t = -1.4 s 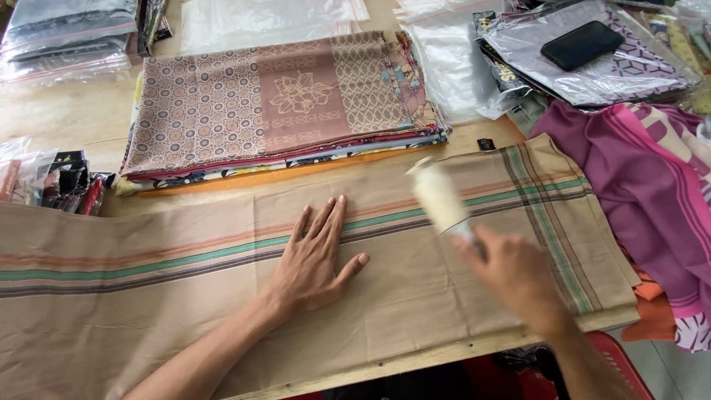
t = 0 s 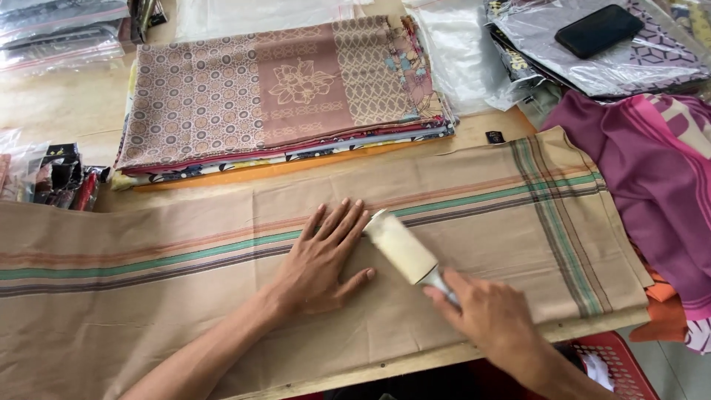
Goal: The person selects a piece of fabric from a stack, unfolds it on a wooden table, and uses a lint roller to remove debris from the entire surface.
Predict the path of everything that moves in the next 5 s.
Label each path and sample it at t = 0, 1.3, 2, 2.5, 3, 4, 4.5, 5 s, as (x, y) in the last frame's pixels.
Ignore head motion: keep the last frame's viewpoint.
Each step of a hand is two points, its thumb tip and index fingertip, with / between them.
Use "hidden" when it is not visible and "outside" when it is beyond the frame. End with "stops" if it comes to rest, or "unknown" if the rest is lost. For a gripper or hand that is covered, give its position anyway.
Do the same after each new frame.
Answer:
lint roller with white handle: (409, 257) (457, 224) (408, 211) (347, 219) (562, 180) (474, 176) (512, 166) (364, 253)
left hand: (374, 270)/(367, 207) (377, 269)/(373, 212) (321, 219)/(325, 189) (305, 216)/(306, 186) (317, 232)/(309, 188) (325, 241)/(319, 196) (324, 238)/(317, 192) (337, 261)/(323, 197)
right hand: (433, 291)/(452, 289) (476, 264)/(494, 267) (415, 245)/(435, 259) (354, 253)/(376, 264) (557, 203)/(572, 227) (480, 208)/(493, 222) (507, 198)/(527, 221) (382, 289)/(402, 286)

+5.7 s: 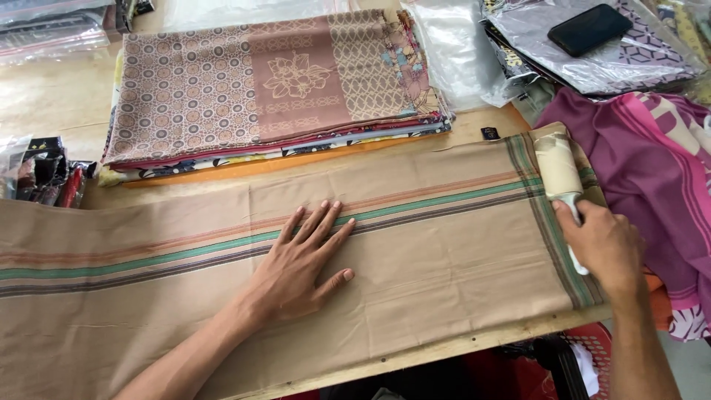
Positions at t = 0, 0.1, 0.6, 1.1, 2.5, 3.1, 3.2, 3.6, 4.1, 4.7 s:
lint roller with white handle: (560, 178) (538, 179) (359, 273) (541, 189) (581, 212) (425, 306) (444, 294) (608, 257) (433, 339) (620, 285)
left hand: (352, 272)/(355, 218) (352, 272)/(354, 217) (335, 264)/(324, 196) (352, 273)/(353, 217) (347, 269)/(357, 222) (402, 302)/(403, 242) (402, 304)/(405, 243) (399, 302)/(407, 244) (407, 321)/(411, 249) (406, 347)/(415, 253)
right hand: (556, 202)/(571, 227) (533, 208)/(550, 234) (379, 307)/(403, 306) (541, 217)/(555, 238) (578, 240)/(590, 263) (444, 349)/(461, 345) (460, 340)/(478, 337) (600, 286)/(614, 303) (461, 376)/(476, 378) (610, 309)/(630, 339)

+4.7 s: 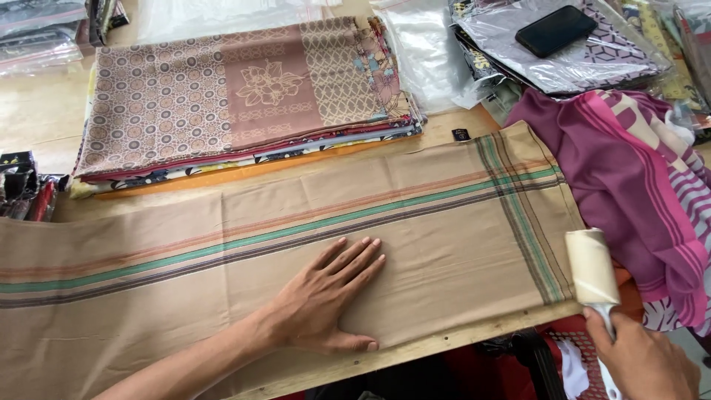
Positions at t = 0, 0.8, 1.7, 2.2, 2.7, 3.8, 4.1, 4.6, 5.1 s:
lint roller with white handle: (594, 280) (511, 279) (413, 308) (552, 231) (412, 302) (438, 330) (473, 308) (593, 270) (449, 315)
left hand: (377, 349)/(386, 255) (377, 352)/(387, 255) (366, 295)/(364, 229) (368, 298)/(374, 242) (371, 290)/(362, 228) (375, 303)/(377, 248) (386, 342)/(397, 268) (387, 351)/(398, 269) (389, 339)/(389, 258)
right hand: (584, 304)/(606, 334) (518, 320)/(540, 333) (435, 344)/(453, 340) (552, 260)/(571, 281) (439, 335)/(460, 333) (462, 370)/(472, 359) (490, 351)/(504, 348) (582, 298)/(603, 327) (470, 357)/(489, 355)

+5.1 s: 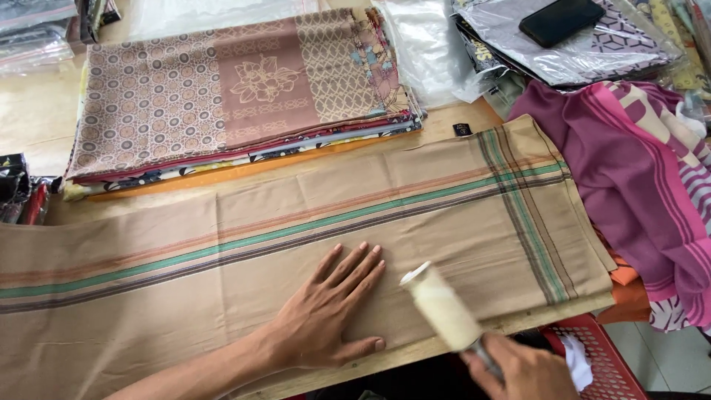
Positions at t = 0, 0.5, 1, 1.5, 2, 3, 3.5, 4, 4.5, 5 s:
lint roller with white handle: (449, 316) (602, 261) (395, 291) (556, 208) (400, 285) (401, 282) (519, 208) (464, 257) (483, 270) (537, 262)
left hand: (385, 345)/(385, 261) (383, 351)/(385, 265) (371, 300)/(345, 229) (372, 298)/(352, 232) (365, 293)/(354, 227) (368, 293)/(352, 223) (366, 293)/(360, 231) (364, 294)/(358, 231) (372, 333)/(384, 253) (372, 333)/(381, 251)
right hand: (470, 359)/(489, 356) (590, 288)/(609, 316) (420, 326)/(443, 324) (547, 233)/(566, 263) (423, 321)/(446, 320) (426, 318)/(443, 314) (522, 237)/(541, 254) (475, 302)/(494, 308) (494, 313)/(519, 323) (534, 306)/(558, 327)

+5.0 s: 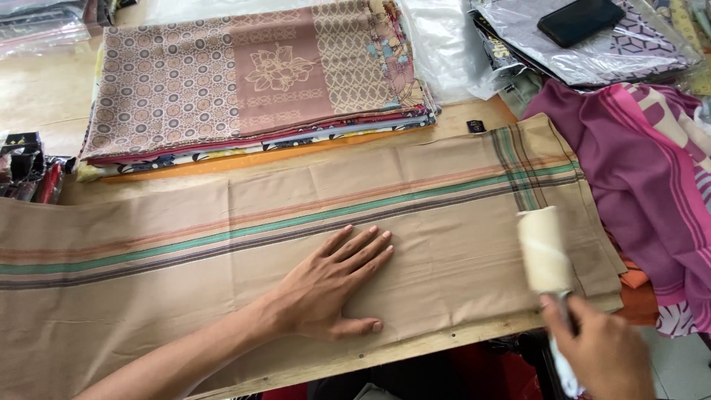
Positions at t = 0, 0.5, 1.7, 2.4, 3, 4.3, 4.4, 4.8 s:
lint roller with white handle: (547, 263) (483, 302) (507, 221) (402, 257) (553, 173) (520, 146) (478, 151) (371, 195)
left hand: (382, 325)/(393, 245) (392, 342)/(394, 247) (385, 292)/(375, 228) (348, 237)/(340, 189) (347, 240)/(340, 191) (332, 225)/(322, 175) (334, 226)/(323, 177) (334, 223)/(315, 175)
right hand: (542, 306)/(565, 328) (496, 349)/(519, 351) (514, 254)/(534, 268) (431, 287)/(444, 281) (551, 201)/(568, 210) (511, 173)/(535, 198) (474, 182)/(495, 199) (382, 226)/(403, 235)

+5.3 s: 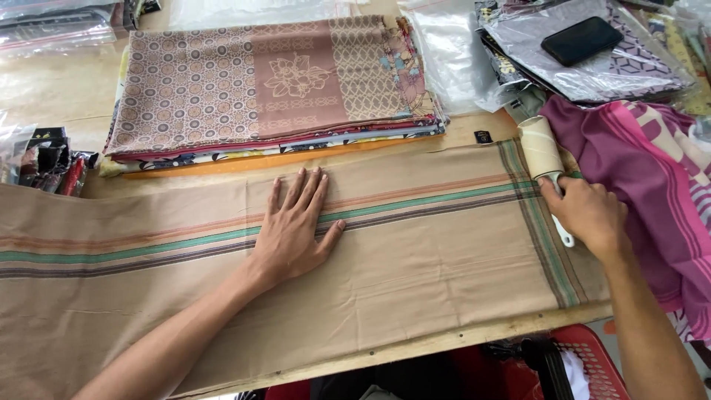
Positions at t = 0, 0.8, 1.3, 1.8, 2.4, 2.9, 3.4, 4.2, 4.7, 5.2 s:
lint roller with white handle: (542, 158) (437, 223) (557, 191) (399, 274) (570, 207) (401, 294) (546, 215) (423, 287) (583, 226) (434, 315)
left hand: (344, 224)/(327, 173) (356, 252)/(355, 197) (356, 252)/(354, 198) (369, 275)/(373, 215) (368, 277)/(371, 218) (368, 276)/(368, 213) (368, 274)/(368, 212) (379, 315)/(384, 234) (381, 323)/(385, 237) (391, 340)/(393, 244)
right hand: (538, 181)/(557, 197) (451, 261)/(466, 264) (557, 215)/(571, 225) (417, 308)/(437, 310) (564, 231)/(581, 254) (426, 327)/(446, 321) (543, 242)/(559, 270) (443, 326)/(468, 327) (575, 251)/(592, 287) (456, 354)/(478, 355)

